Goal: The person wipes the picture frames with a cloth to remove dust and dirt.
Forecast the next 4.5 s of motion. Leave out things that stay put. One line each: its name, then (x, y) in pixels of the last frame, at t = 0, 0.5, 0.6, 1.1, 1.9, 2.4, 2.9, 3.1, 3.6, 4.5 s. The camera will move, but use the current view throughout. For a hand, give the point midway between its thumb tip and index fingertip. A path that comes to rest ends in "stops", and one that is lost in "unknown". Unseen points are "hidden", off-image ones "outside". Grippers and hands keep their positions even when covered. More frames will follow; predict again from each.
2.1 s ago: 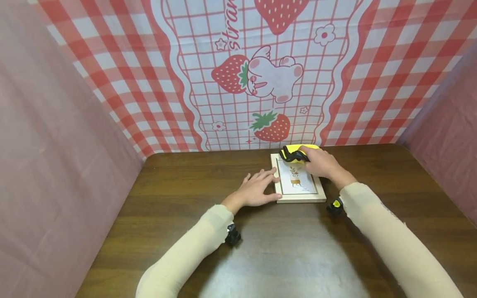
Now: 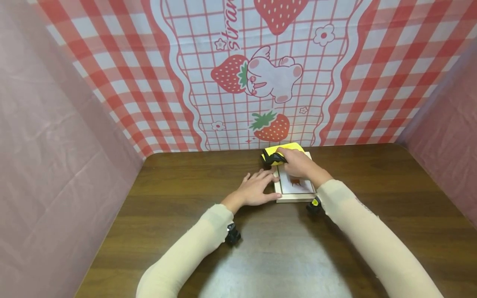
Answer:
yellow cloth with black trim: (282, 154) (294, 152) (295, 153) (295, 149) (294, 148) (293, 149) (293, 149) (291, 149) (284, 150) (275, 151)
right hand: (285, 160) (297, 157) (298, 156) (301, 147) (299, 149) (297, 148) (297, 147) (296, 147) (289, 147) (281, 147)

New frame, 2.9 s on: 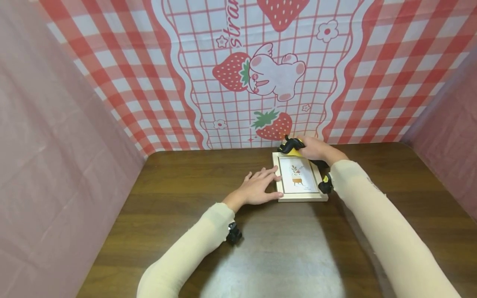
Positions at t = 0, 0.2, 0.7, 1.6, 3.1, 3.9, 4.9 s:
yellow cloth with black trim: (295, 147) (293, 147) (286, 148) (277, 149) (297, 148) (283, 150) (277, 150)
right hand: (300, 146) (299, 146) (291, 145) (283, 145) (304, 147) (289, 145) (285, 145)

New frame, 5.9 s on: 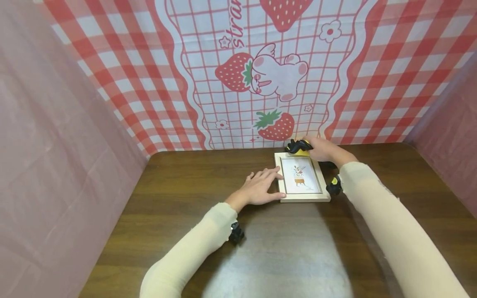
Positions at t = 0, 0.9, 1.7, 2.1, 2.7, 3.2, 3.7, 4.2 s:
yellow cloth with black trim: (301, 147) (308, 157) (306, 196) (303, 212) (305, 226) (306, 221) (309, 226) (311, 228)
right hand: (307, 146) (316, 158) (312, 197) (305, 220) (297, 243) (297, 231) (295, 234) (309, 218)

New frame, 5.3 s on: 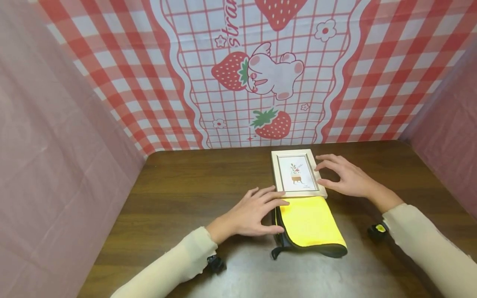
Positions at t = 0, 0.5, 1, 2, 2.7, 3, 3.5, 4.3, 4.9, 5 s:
yellow cloth with black trim: (309, 225) (309, 225) (308, 225) (310, 224) (310, 224) (309, 224) (306, 220) (280, 198) stops
left hand: (290, 216) (307, 235) (313, 242) (305, 232) (305, 226) (305, 224) (303, 215) (278, 199) stops
right hand: (320, 177) (317, 170) (315, 166) (316, 169) stops

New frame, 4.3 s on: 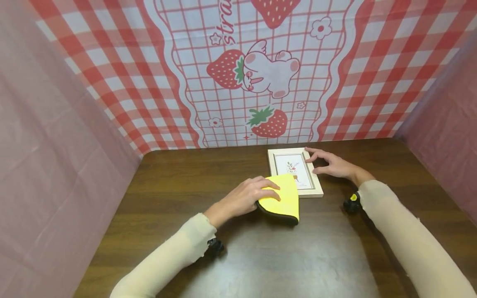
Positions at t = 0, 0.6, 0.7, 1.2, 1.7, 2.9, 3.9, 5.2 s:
yellow cloth with black trim: (277, 197) (277, 198) (278, 198) (286, 198) (304, 196) (301, 197) (280, 198) (307, 193)
left hand: (275, 198) (274, 201) (274, 201) (284, 200) (304, 201) (299, 202) (278, 202) (309, 200)

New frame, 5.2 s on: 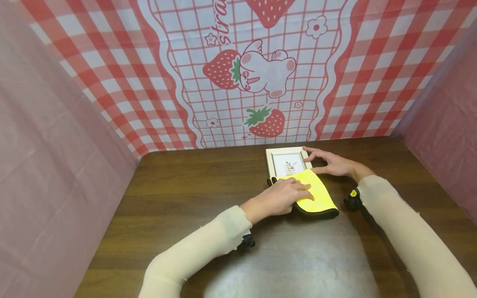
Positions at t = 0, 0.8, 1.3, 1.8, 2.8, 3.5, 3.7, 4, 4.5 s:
yellow cloth with black trim: (305, 193) (304, 192) (292, 194) (283, 195) (276, 188) (277, 186) (276, 182) (273, 175) (273, 164)
left hand: (307, 199) (306, 200) (293, 201) (283, 201) (272, 191) (270, 191) (269, 186) (267, 178) (268, 167)

